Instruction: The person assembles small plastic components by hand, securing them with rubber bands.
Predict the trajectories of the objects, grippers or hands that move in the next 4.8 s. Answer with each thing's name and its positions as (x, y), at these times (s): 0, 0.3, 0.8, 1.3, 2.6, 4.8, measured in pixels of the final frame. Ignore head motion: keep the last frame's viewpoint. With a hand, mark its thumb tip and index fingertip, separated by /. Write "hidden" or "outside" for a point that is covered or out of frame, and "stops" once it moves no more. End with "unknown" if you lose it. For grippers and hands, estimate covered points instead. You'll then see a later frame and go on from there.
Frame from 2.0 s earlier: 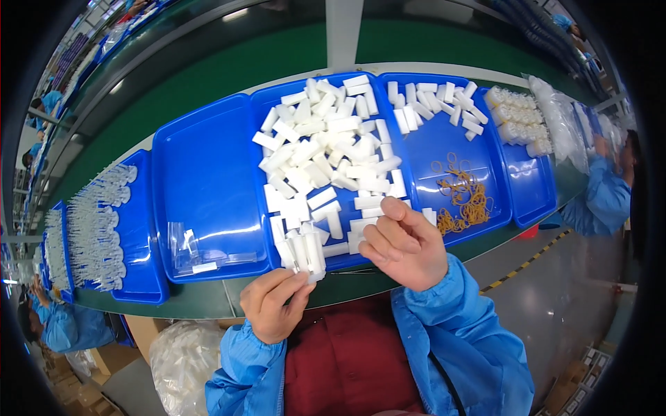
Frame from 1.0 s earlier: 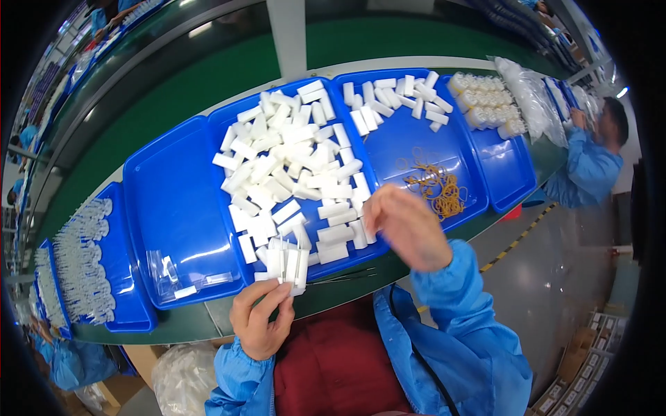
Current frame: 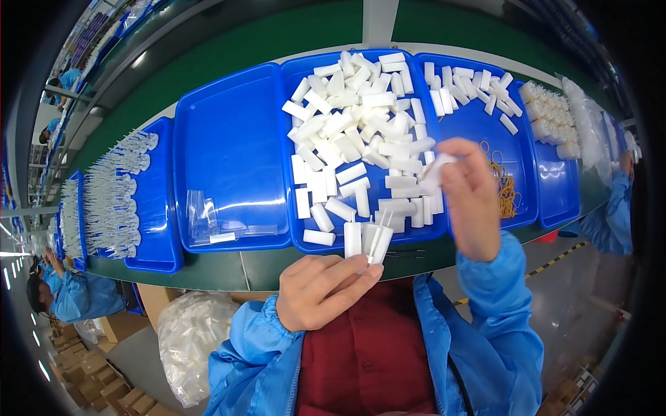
pronged plastic holder with white inserts: (366, 241) (356, 249) (349, 246) (342, 237) (343, 244) (275, 258)
white plastic insert: (435, 173) (378, 207) (364, 220) hidden hidden hidden
left hand: (357, 277)/(377, 268) (352, 286)/(371, 276) (347, 284)/(366, 272) (339, 265)/(329, 253) (327, 255)/(333, 237) (290, 277)/(271, 255)
right hand: (446, 165)/(444, 145) (383, 185)/(376, 176) (361, 205)/(361, 194) (352, 238)/(354, 226) (361, 271)/(350, 255) (298, 274)/(281, 258)

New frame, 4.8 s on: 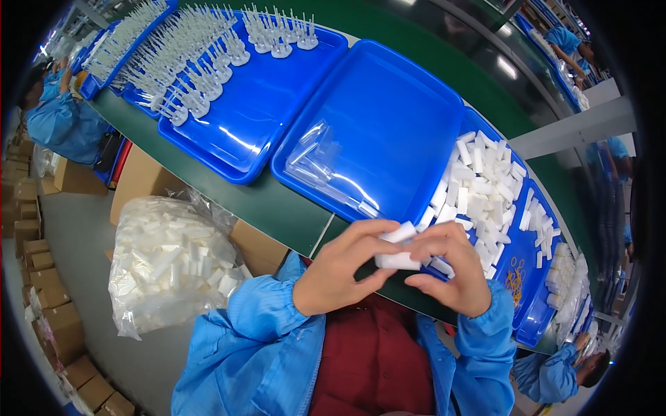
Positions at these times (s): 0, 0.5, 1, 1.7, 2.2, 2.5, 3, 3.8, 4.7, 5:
pronged plastic holder with white inserts: (398, 250) (277, 195) (382, 214) (415, 240) (411, 242) (411, 245) (417, 250) (419, 247) (429, 259) (425, 258)
clear plastic sleeve: hidden hidden (433, 206) (453, 232) (450, 242) (448, 244) (447, 249) (444, 252) (432, 270) hidden
left hand: (389, 272)/(401, 246) (281, 213)/(263, 193) (374, 237)/(373, 213) (408, 255)/(408, 231) (411, 254)/(415, 234) (412, 253)/(414, 234) (414, 260)/(419, 242) (411, 261)/(425, 243) (402, 272)/(415, 257) (406, 280)/(424, 250)
right hand: (411, 276)/(416, 255) (337, 177)/(333, 156) (448, 197)/(444, 164) (463, 239)/(466, 214) (450, 252)/(463, 227) (448, 254)/(461, 235) (450, 257)/(459, 238) (443, 260)/(454, 242) (441, 272)/(447, 255) (433, 279)/(447, 257)

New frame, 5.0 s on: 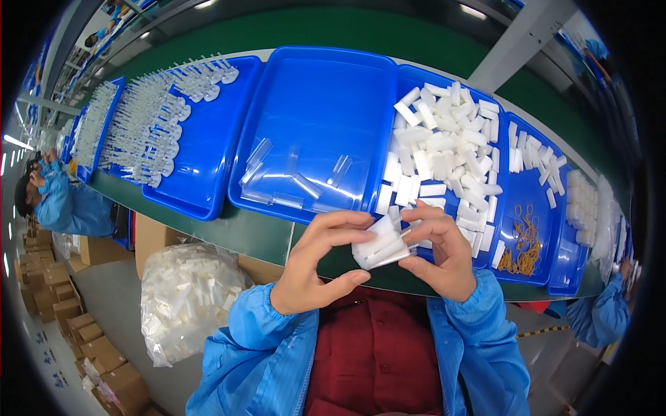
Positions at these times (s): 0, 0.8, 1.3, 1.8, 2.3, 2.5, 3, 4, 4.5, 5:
pronged plastic holder with white inserts: (381, 243) (315, 223) (348, 229) (356, 230) (359, 240) (360, 237) (374, 234) (288, 207) (314, 223) (353, 231)
clear plastic sleeve: (339, 170) (362, 192) (382, 213) (387, 223) (384, 242) (385, 238) (380, 238) hidden hidden hidden
clear plastic sleeve: (306, 185) (306, 185) (306, 185) (306, 185) (306, 185) (306, 185) (306, 185) (306, 185) (341, 200) (386, 220)
left hand: (366, 271)/(370, 237) (322, 246)/(312, 220) (349, 247)/(344, 224) (355, 245)/(354, 227) (359, 246)/(359, 234) (360, 249)/(360, 234) (353, 253)/(354, 227) (290, 224)/(281, 205) (310, 240)/(306, 220) (351, 248)/(349, 225)
right hand: (401, 262)/(408, 235) (351, 181)/(338, 161) (393, 215)/(393, 184) (392, 230)/(407, 205) (388, 249)/(406, 231) (390, 243)/(403, 225) (405, 233)/(412, 213) (351, 199)/(341, 175) (354, 175)/(338, 144) (387, 221)/(398, 195)

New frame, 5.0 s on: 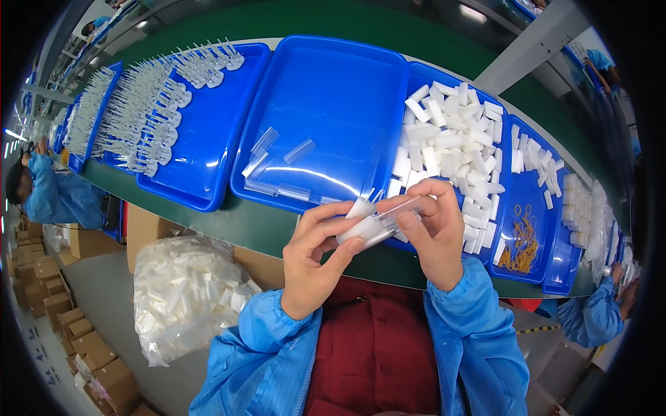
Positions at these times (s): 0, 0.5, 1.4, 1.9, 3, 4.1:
pronged plastic holder with white inserts: (364, 225) (373, 235) (374, 232) (377, 233) (380, 241) (328, 218)
clear plastic sleeve: (399, 213) (398, 232) (398, 234) (398, 232) hidden hidden
clear plastic sleeve: (299, 151) (299, 151) (299, 151) (299, 151) (299, 151) (374, 171)
left hand: (361, 242)/(360, 218) (364, 232)/(367, 224) (377, 241)/(376, 229) (371, 243)/(376, 228) (369, 260)/(372, 229) (329, 236)/(324, 214)
right hand: (399, 215)/(410, 190) (399, 236)/(418, 214) (401, 237)/(419, 219) (399, 235)/(409, 213) (393, 261)/(403, 238) (365, 182)/(371, 143)

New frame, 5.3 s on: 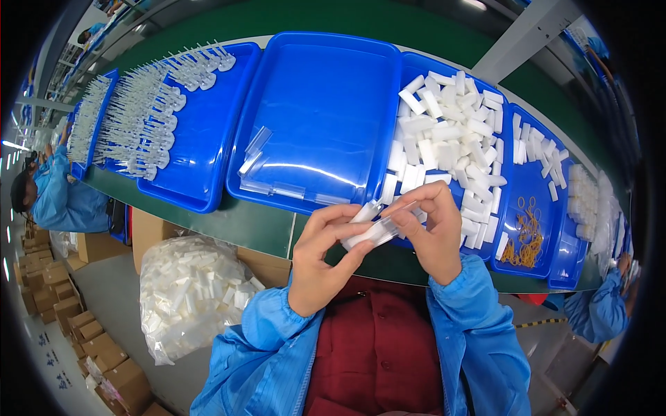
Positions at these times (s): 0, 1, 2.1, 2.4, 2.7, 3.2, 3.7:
pronged plastic holder with white inserts: (368, 228) (364, 234) (359, 228) (367, 230) (367, 229) (367, 229) (384, 227)
clear plastic sleeve: (332, 200) (332, 200) (408, 183) (402, 210) (395, 222) (385, 232) hidden
left hand: (367, 242)/(365, 225) (358, 260)/(355, 230) (353, 247)/(352, 229) (360, 249)/(358, 229) (361, 244)/(359, 228) (369, 240)/(369, 231) (375, 249)/(378, 224)
right hand: (392, 217)/(408, 198) (376, 245)/(382, 224) (409, 177)/(408, 156) (396, 202)/(401, 184) (386, 219)/(397, 203) (383, 232)/(398, 220) (393, 222)/(399, 208)

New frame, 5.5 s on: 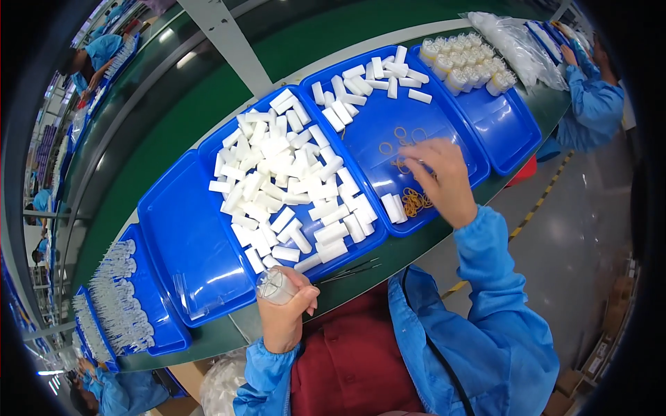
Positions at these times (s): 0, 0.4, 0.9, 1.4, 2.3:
pronged plastic holder with white inserts: (275, 286) (285, 276) (270, 288) (262, 290) (292, 286)
left hand: (317, 290)/(302, 281) (326, 276)/(306, 258) (300, 281)/(289, 282) (289, 294)/(278, 285) (310, 285)/(244, 248)
right hand: (402, 179)/(397, 163) (413, 159)/(415, 155) (299, 270)/(284, 245) (314, 294)/(302, 272) (300, 312)/(258, 278)

